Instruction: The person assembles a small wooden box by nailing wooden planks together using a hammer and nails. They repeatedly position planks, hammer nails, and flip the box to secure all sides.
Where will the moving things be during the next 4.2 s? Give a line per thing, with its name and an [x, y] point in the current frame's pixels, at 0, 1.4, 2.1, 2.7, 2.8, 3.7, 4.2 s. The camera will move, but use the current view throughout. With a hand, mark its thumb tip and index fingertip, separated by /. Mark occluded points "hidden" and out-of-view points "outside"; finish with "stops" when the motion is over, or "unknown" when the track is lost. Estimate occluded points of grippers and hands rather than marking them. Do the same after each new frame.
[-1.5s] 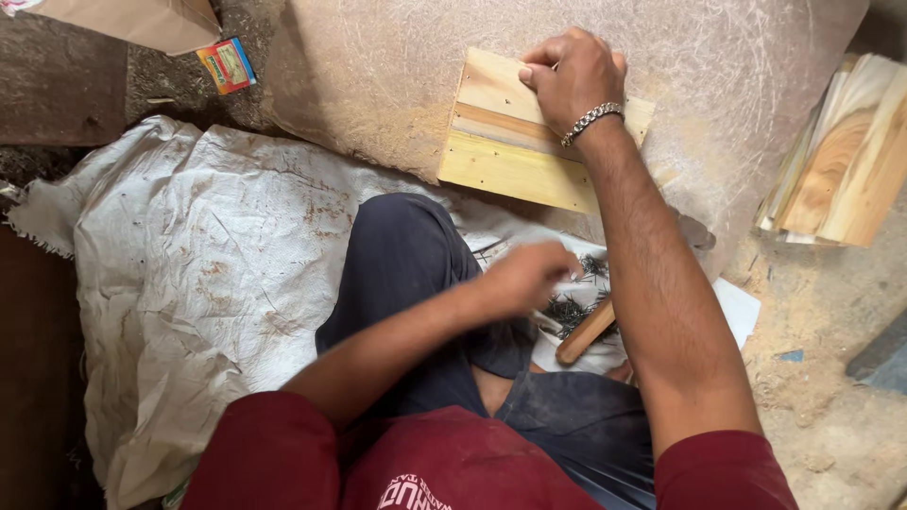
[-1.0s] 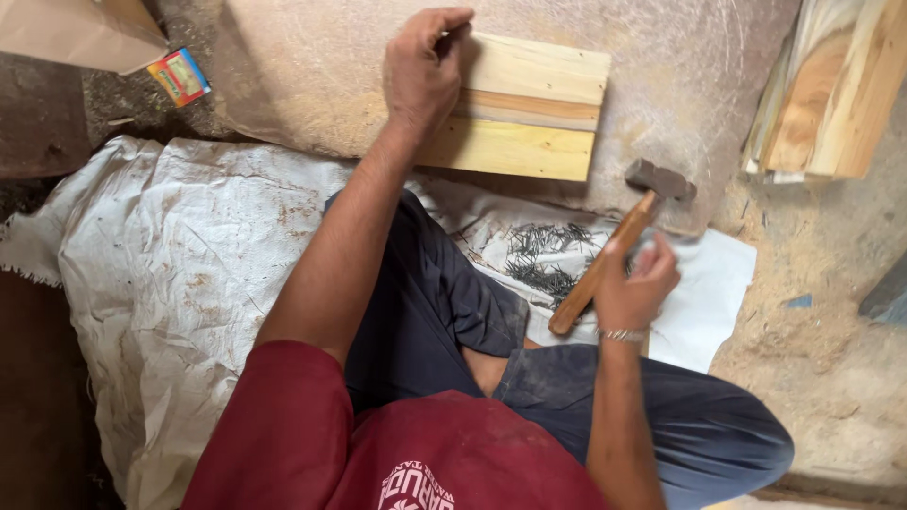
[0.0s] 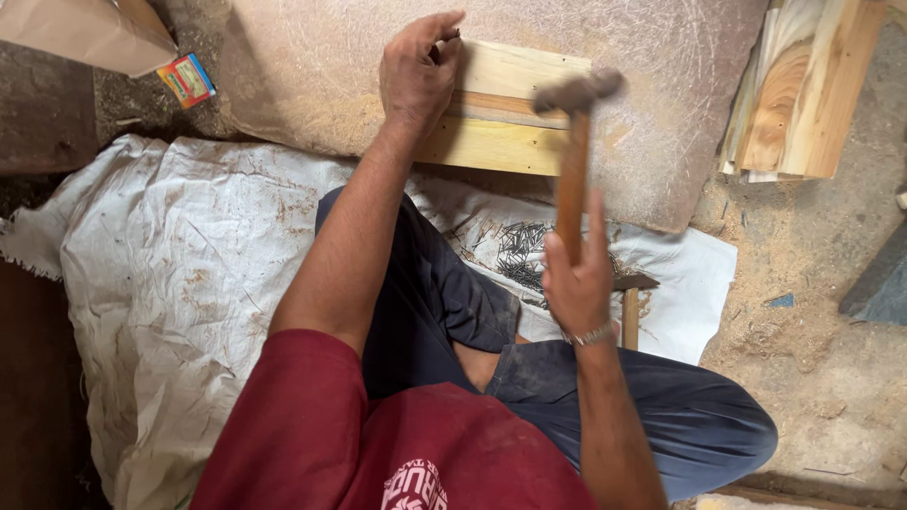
ball-peen hammer with wooden handle: [572, 177] [463, 130] [523, 213] [595, 291] [595, 298] [595, 310] [596, 305]
wooden box with yellowish plank base: [503, 108] [483, 145] [482, 148] [483, 149] [483, 153] [488, 154] [479, 126]
left hand: [461, 30]/[459, 5] [397, 74]/[372, 21] [397, 71]/[373, 32] [425, 148]/[390, 132] [420, 155]/[383, 131] [471, 250]/[482, 215] [436, 159]/[410, 142]
right hand: [550, 236]/[597, 191] [485, 214]/[494, 150] [507, 262]/[542, 217] [556, 329]/[603, 289] [555, 333]/[601, 291] [569, 329]/[599, 289] [571, 327]/[600, 288]

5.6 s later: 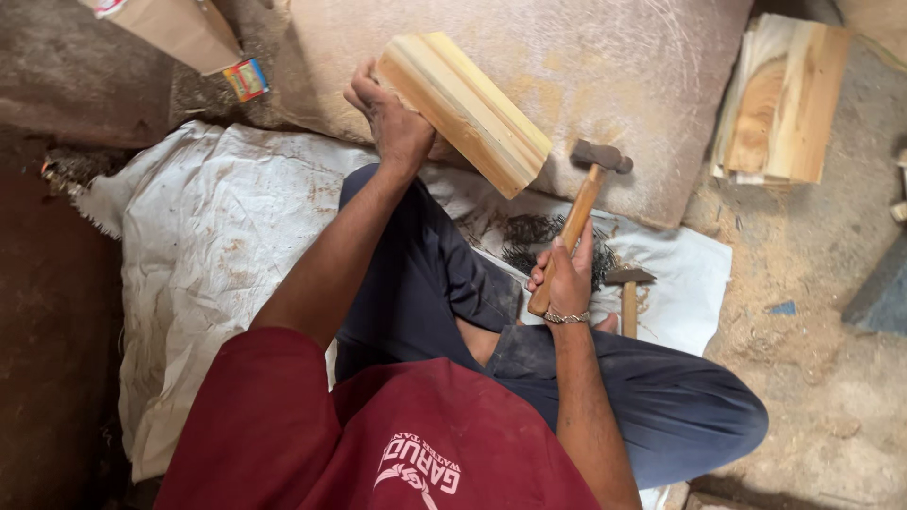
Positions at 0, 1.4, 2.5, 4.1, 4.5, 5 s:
ball-peen hammer with wooden handle: [580, 215] [648, 65] [622, 169] [628, 140] [625, 155] [620, 181]
wooden box with yellowish plank base: [462, 113] [519, 69] [507, 40] outside outside hidden
left hand: [444, 89]/[371, 63] [470, 88]/[443, 58] [447, 119]/[468, 100] outside outside [365, 38]/[403, 39]
right hand: [557, 241]/[587, 216] [518, 200]/[556, 139] [600, 194]/[640, 169] [584, 170]/[611, 119] [579, 177]/[610, 125] [578, 200]/[607, 161]

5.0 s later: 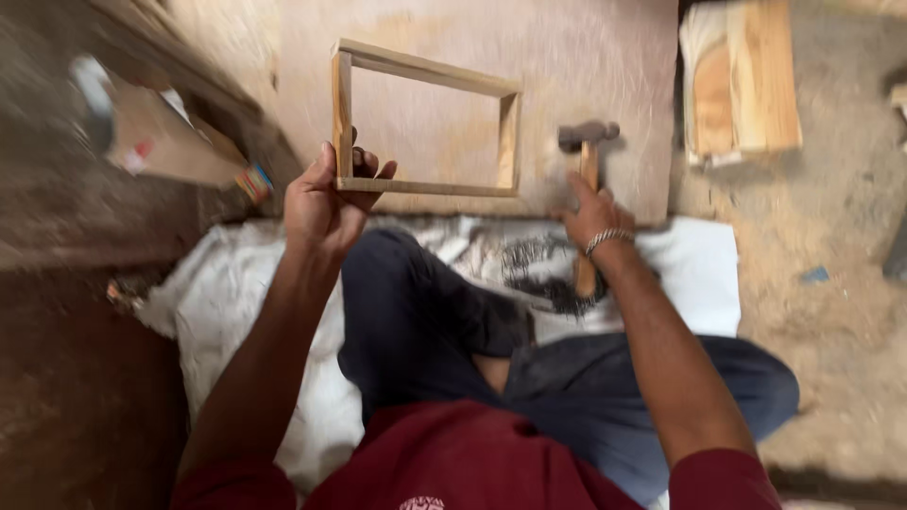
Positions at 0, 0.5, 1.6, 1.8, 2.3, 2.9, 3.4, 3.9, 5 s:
ball-peen hammer with wooden handle: [588, 195] [599, 209] [590, 197] [590, 197] [590, 197] [590, 208] [563, 204] [543, 158] [465, 132]
rectangular wooden frame: [427, 120] [475, 142] [472, 145] [467, 143] [470, 138] [464, 139] [457, 127] [451, 116] [452, 108]
left hand: [322, 143]/[352, 136] [411, 167]/[391, 153] [406, 152]/[401, 145] [407, 156]/[397, 144] [418, 154]/[397, 137] [463, 174]/[421, 113] unknown
right hand: [555, 220]/[574, 178] [578, 237]/[588, 209] [533, 158]/[539, 153] [562, 163]/[567, 161] [669, 157]/[716, 125] [576, 232]/[592, 223] [557, 226]/[579, 200] [538, 192]/[569, 151] [474, 174]/[485, 125]

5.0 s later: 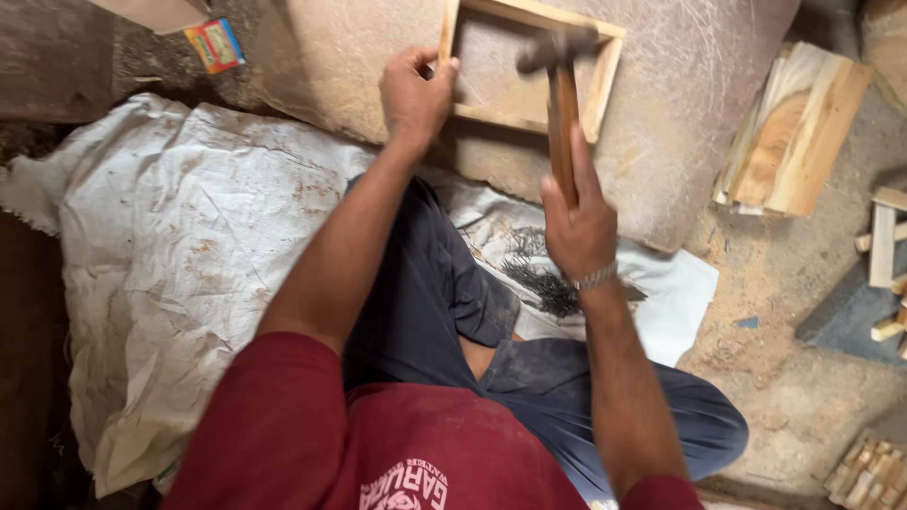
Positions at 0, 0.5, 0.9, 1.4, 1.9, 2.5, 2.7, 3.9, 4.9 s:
ball-peen hammer with wooden handle: [564, 127] [528, 59] [538, 140] [543, 171] [630, 240] stops
rectangular wooden frame: [527, 67] [531, 62] [527, 73] [527, 70] [535, 78] [544, 108] [542, 107] [539, 114] [538, 125]
set of three wooden planks with orange grain: [798, 130] [798, 130] [798, 130] [798, 130] [798, 130] [816, 165] [823, 164] [580, 133] [564, 114]
left hand: [454, 60]/[443, 55] [456, 54]/[445, 53] [449, 48]/[437, 61] [448, 46]/[424, 54] [510, 136]/[513, 123] [528, 173]/[535, 153] [528, 171]/[528, 149] [455, 91]/[464, 85] [447, 90]/[449, 68]
right hand: [550, 178]/[588, 126] [512, 101]/[545, 38] [518, 199]/[556, 148] [516, 214]/[556, 174] [603, 252]/[634, 235] [723, 179]/[820, 158] [733, 185]/[832, 155] [569, 224]/[597, 120] [550, 195]/[591, 172]

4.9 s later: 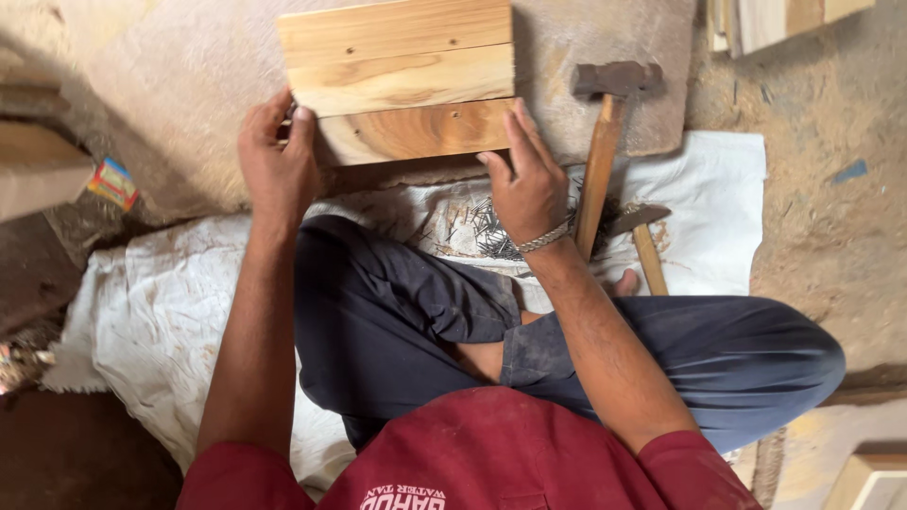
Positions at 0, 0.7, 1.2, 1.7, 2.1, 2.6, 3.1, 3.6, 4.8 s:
set of three wooden planks with orange grain: [401, 79] [411, 65] [424, 99] [421, 111] [414, 89] [416, 71] [414, 69] [410, 68] [414, 89]
left hand: [302, 110]/[294, 84] [294, 94]/[293, 79] [308, 109]/[313, 107] [312, 109]/[318, 134] [313, 120]/[316, 114] [310, 113]/[309, 94] [302, 108]/[306, 98] [299, 102]/[300, 91] [298, 155]/[295, 149]
right hand: [480, 156]/[509, 110] [482, 145]/[508, 109] [498, 143]/[520, 109] [500, 139]/[520, 108] [491, 144]/[532, 92] [486, 137]/[518, 90] [490, 126]/[517, 83] [502, 112]/[514, 79] [517, 167]/[540, 122]

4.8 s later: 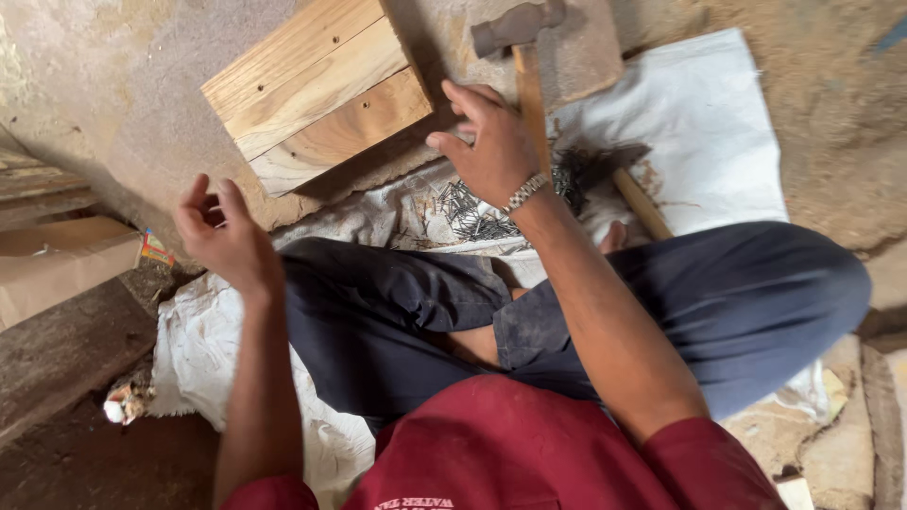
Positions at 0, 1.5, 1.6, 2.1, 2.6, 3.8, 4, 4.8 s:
ball-peen hammer with wooden handle: [530, 99] [530, 99] [530, 99] [530, 99] [530, 99] [476, 93] [428, 49] [443, 54]
left hand: [236, 185]/[234, 181] [434, 244]/[441, 225] [416, 225]/[423, 209] [345, 16]/[343, 3] [354, 15]/outside [373, 4]/outside [377, 7]/outside [378, 8]/outside
right hand: [432, 141]/[449, 88] [513, 171]/[524, 141] [496, 160]/[507, 130] [398, 39]/[409, 22] [390, 46]/[398, 36] [475, 154]/[496, 88] [438, 131]/[449, 50] [451, 132]/[464, 56]

